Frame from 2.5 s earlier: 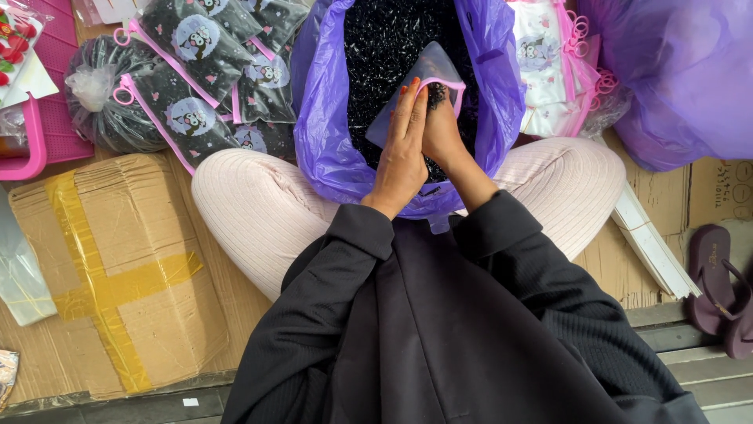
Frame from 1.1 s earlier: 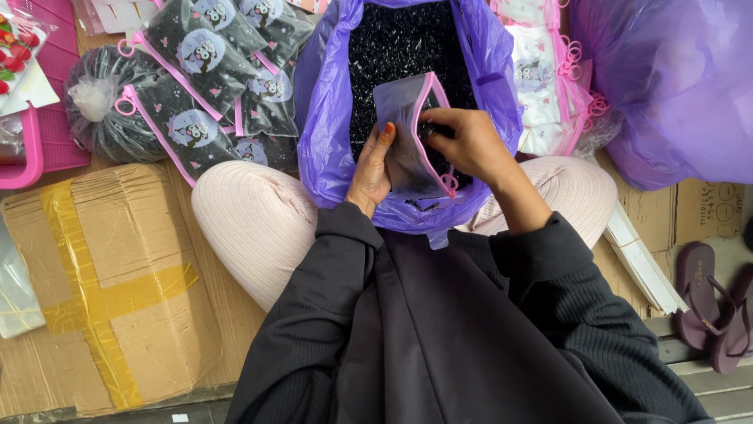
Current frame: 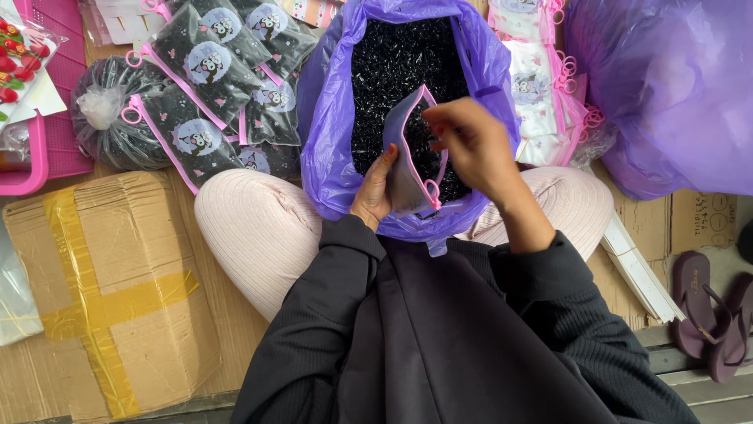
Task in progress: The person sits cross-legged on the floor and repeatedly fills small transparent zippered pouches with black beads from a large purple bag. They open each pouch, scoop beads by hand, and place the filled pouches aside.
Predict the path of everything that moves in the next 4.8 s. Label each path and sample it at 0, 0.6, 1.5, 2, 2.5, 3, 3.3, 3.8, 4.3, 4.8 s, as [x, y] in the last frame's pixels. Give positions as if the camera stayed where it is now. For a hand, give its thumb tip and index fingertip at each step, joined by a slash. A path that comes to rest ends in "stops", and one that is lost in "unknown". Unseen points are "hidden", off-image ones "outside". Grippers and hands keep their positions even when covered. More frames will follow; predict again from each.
clear cartoon pouch with pink zipper, holding black beads: [411, 153] [412, 158] [407, 148] [413, 149] [401, 138] [398, 139] [402, 143] [399, 138] [403, 145] [405, 133]
left hand: [396, 147]/[401, 155] [365, 144]/[408, 132] [400, 139]/[403, 125] [402, 132]/[415, 128] [385, 126]/[392, 123] [388, 122]/[392, 122] [389, 128]/[397, 128] [380, 124]/[392, 123] [384, 129]/[410, 121] [380, 124]/[398, 114]
right hand: [446, 126]/[425, 113] [452, 125]/[448, 113] [413, 167]/[394, 140] [421, 146]/[407, 114] [463, 144]/[436, 113] [445, 124]/[448, 81] [440, 126]/[447, 73] [451, 160]/[439, 106] [430, 171]/[412, 121] [419, 175]/[454, 111]

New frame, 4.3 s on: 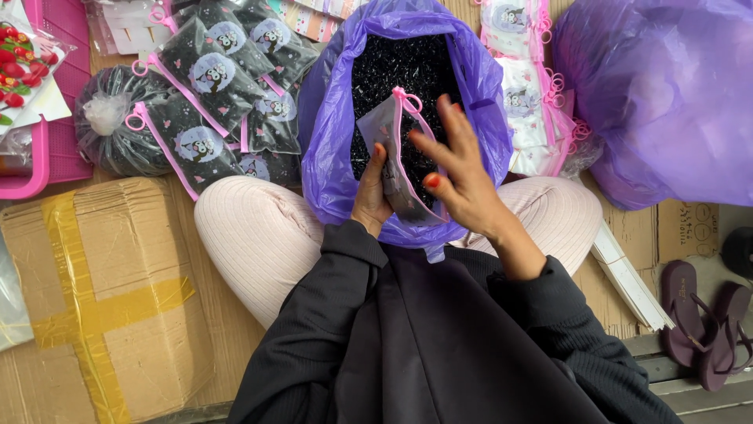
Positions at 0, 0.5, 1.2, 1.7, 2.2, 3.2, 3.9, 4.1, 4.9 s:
clear cartoon pouch with pink zipper, holding black beads: [400, 158] [401, 146] [429, 169] [431, 145] [419, 160] [423, 170] [432, 187] [441, 196] [399, 156]
left hand: [381, 142]/[406, 134] [378, 137]/[394, 128] [399, 145]/[402, 140] [382, 121]/[393, 124] [365, 135]/[373, 135] [410, 167]/[409, 149] [398, 159]/[414, 154] [398, 159]/[418, 156] [322, 124]/[340, 135]
right hand: [426, 182]/[409, 134] [416, 186]/[449, 125] [467, 159]/[461, 144] [444, 181]/[443, 179] [464, 175]/[498, 102] [452, 164]/[441, 147] [426, 138]/[410, 143] [434, 135]/[415, 147] [483, 144]/[478, 120]

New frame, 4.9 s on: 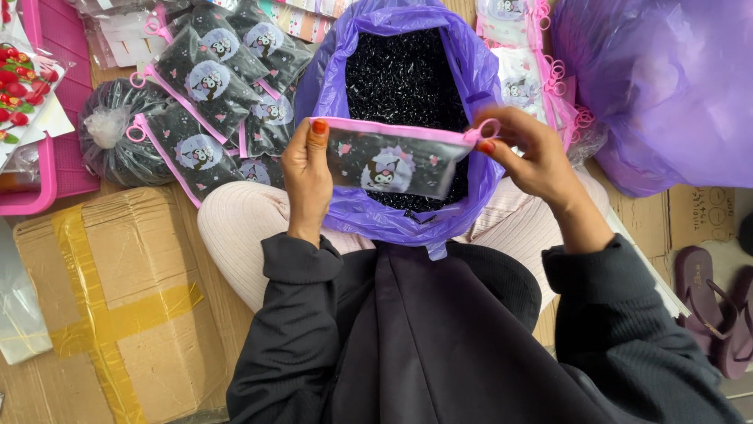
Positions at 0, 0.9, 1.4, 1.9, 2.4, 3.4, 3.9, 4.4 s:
clear cartoon pouch with pink zipper, holding black beads: [394, 158] [378, 168] [392, 181] [379, 182] [408, 158] [408, 190] [428, 176] [409, 156]
left hand: [315, 130]/[334, 140] [315, 150]/[366, 122] [368, 167]/[380, 120] [326, 145]/[397, 134] [388, 175]/[378, 160] [403, 160]/[403, 170] [428, 196]/[421, 190] [410, 180]/[408, 175]
right hand: [479, 141]/[472, 117] [407, 196]/[419, 119] [401, 200]/[396, 125] [397, 147]/[398, 125] [427, 174]/[428, 160] [412, 170]/[417, 166] [449, 126]/[444, 138] [423, 161]/[424, 156]

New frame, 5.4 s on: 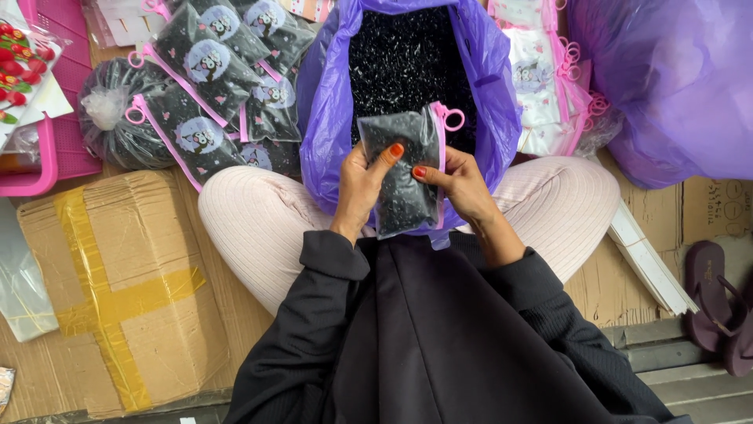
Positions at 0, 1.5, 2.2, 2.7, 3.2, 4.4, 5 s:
clear cartoon pouch with pink zipper, holding black beads: [404, 171] [433, 159] [430, 155] [421, 138] [380, 155] [402, 176] [415, 161]
left hand: [406, 148]/[402, 147] [423, 177]/[422, 169] [409, 176]/[402, 158] [410, 171]/[395, 147] [344, 150]/[371, 108] [335, 146]/[425, 135] [366, 148]/[388, 149]
right hand: [408, 169]/[414, 162] [442, 117]/[443, 122] [450, 134]/[439, 136] [413, 187]/[420, 159] [412, 178]/[390, 159] [420, 115]/[419, 99] [456, 127]/[452, 117]

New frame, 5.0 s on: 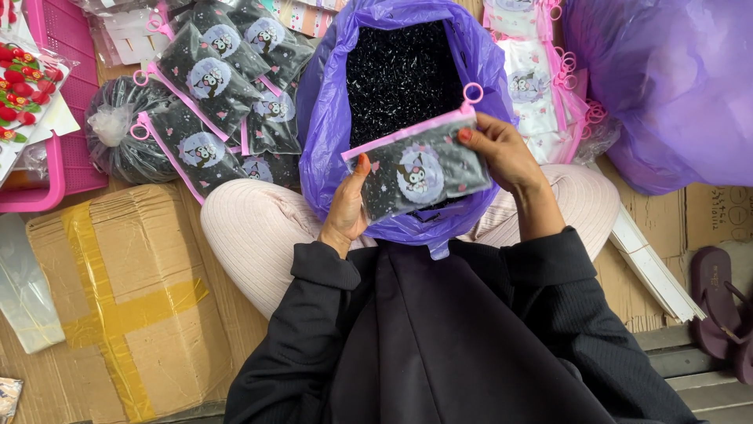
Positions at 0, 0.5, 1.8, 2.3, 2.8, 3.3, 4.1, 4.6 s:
clear cartoon pouch with pink zipper, holding black beads: [418, 167] [414, 165] [409, 179] [400, 185] [409, 188] [419, 183] [421, 172] [390, 160]
left hand: [369, 155]/[391, 155] [379, 167]/[383, 171] [398, 159]/[405, 162] [393, 154]/[401, 159] [398, 153]/[409, 156] [422, 186]/[416, 181] [412, 192]/[408, 201] [392, 160]/[386, 170]
right hand: [457, 133]/[454, 122] [473, 148]/[462, 141] [415, 176]/[419, 156] [416, 148]/[416, 148] [448, 122]/[437, 125] [446, 124]/[440, 142] [451, 130]/[445, 136] [401, 190]/[406, 190]

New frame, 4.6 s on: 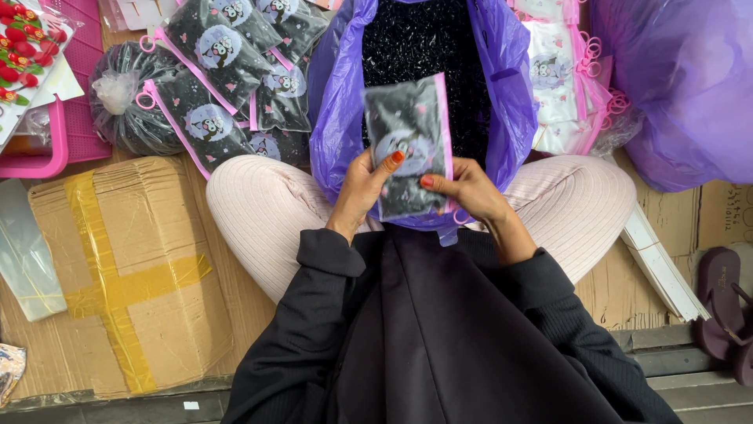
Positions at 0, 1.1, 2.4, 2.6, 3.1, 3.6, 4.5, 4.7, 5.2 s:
clear cartoon pouch with pink zipper, holding black beads: [409, 147] [418, 150] [209, 108] stops
empty clear cartoon pouch with pink zipper: [552, 71] [552, 71] [552, 71] [552, 69] [634, 84] [569, 173] [494, 154] [478, 154] [474, 150]
left hand: [407, 148]/[399, 158] [381, 161]/[407, 107] [213, 122]/[201, 92] [231, 143]/[214, 120] [363, 160]/[345, 127] [482, 176]/[479, 170] [407, 167]/[406, 166] [400, 164]/[400, 165] [424, 191]/[424, 168]
right hand: [414, 179]/[419, 180] [424, 162]/[432, 106] [565, 115]/[582, 111] [560, 119]/[566, 115] [602, 158]/[604, 147] [519, 196]/[516, 191] [456, 169]/[442, 160] [455, 168]/[445, 161] [443, 168]/[436, 170]

